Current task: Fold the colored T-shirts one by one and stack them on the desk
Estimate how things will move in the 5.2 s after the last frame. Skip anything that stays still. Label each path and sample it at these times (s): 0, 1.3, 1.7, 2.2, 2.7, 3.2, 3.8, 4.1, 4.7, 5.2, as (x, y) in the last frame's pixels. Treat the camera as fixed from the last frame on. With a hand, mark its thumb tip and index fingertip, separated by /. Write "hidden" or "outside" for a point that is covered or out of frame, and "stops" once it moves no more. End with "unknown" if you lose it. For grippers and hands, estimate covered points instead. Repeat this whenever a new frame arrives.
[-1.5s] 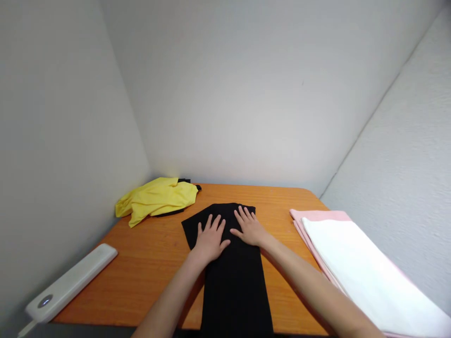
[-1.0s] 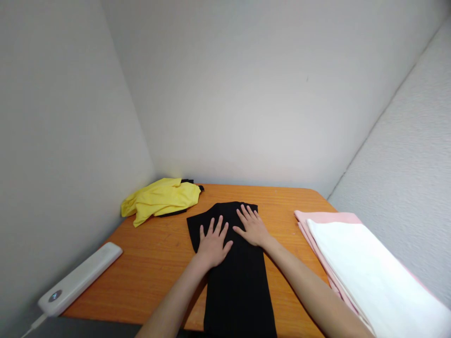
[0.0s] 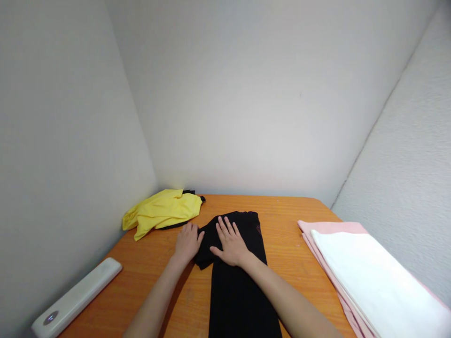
black T-shirt: (238, 272) (241, 278) (241, 280) (242, 278) (241, 279) (244, 290) stops
left hand: (202, 233)/(198, 230) (234, 223)/(233, 219) (236, 226)/(233, 220) (231, 234)/(235, 234) (236, 244)/(240, 244) (224, 242)/(234, 242) (216, 270)/(229, 251) (214, 271)/(229, 252) outside/(238, 294) (206, 332)/(240, 325)
right hand: (210, 248)/(216, 224) (217, 251)/(213, 233) (217, 262)/(220, 249) (216, 277)/(224, 263) (215, 290)/(222, 268) (235, 307)/(230, 282) (239, 282)/(229, 261) (240, 282)/(229, 260) outside/(255, 297) outside/(266, 321)

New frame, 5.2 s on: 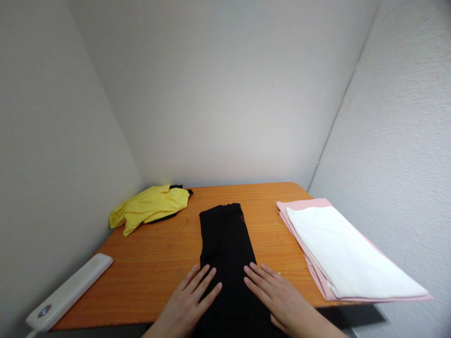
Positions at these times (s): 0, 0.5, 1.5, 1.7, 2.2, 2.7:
black T-shirt: (229, 265) (231, 277) (227, 262) (225, 261) (226, 264) (230, 265)
left hand: (196, 299)/(224, 288) (208, 322)/(215, 323) (222, 263)/(225, 242) (222, 264)/(223, 240) (216, 250)/(213, 235) unknown
right hand: (282, 312)/(245, 282) (271, 318)/(262, 319) (234, 262)/(233, 238) (230, 270)/(230, 244) (242, 265)/(239, 247) (256, 279)/(264, 270)

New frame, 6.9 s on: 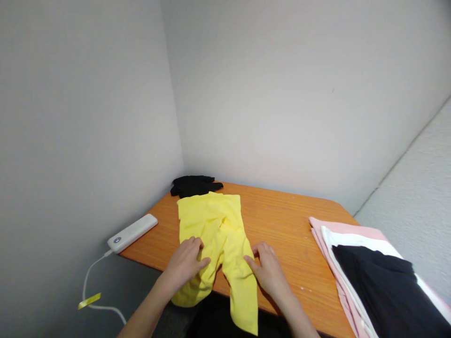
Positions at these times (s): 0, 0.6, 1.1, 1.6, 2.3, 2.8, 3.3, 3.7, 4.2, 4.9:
yellow T-shirt: (217, 239) (233, 188) (297, 146) (288, 215) (249, 246) (249, 246) (249, 246) (249, 246) (249, 246) (242, 244)
left hand: (207, 258)/(203, 253) (161, 161)/(161, 158) outside (202, 102)/(198, 105) (198, 197)/(198, 193) (226, 199)/(227, 195) (226, 196)/(226, 190) (226, 196)/(227, 189) (230, 196)/(233, 188) (198, 292)/(201, 273)
right hand: (249, 256)/(252, 257) (353, 179)/(338, 178) unknown

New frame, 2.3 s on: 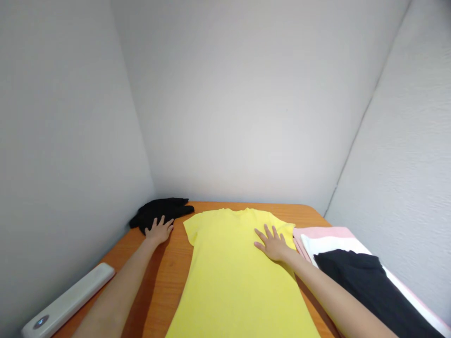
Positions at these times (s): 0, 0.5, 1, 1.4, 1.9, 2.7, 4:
yellow T-shirt: (240, 272) (240, 272) (240, 272) (240, 272) (240, 272) (229, 271) (238, 276)
left hand: (172, 225)/(173, 220) (205, 222)/(206, 217) (206, 218)/(206, 211) (206, 218)/(206, 210) (210, 218)/(212, 208) outside/(178, 336) outside/(171, 337)
right hand: (255, 243)/(257, 231) (253, 224)/(258, 216) unknown

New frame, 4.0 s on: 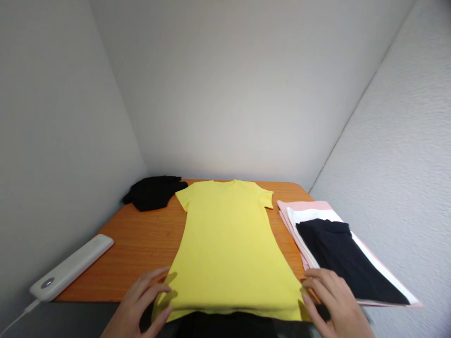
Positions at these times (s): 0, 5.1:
right hand: (305, 294)/(305, 289) (222, 208)/(221, 207)

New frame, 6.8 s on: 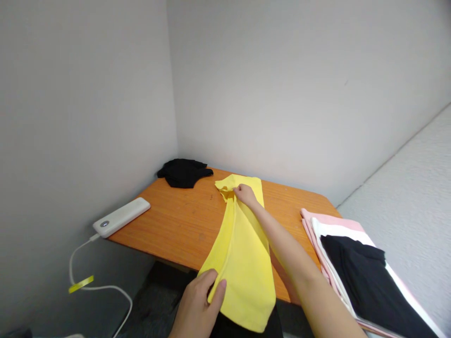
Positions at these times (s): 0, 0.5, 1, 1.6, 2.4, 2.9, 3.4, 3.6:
yellow T-shirt: (243, 244) (239, 237) (240, 231) (235, 219) (235, 221) stops
right hand: (234, 190)/(236, 195) (236, 187)/(235, 186) (228, 194)/(233, 185) (230, 192)/(234, 184) (228, 195)/(233, 184) (225, 199)/(231, 186) (228, 199)/(229, 191) (222, 212)/(226, 201)

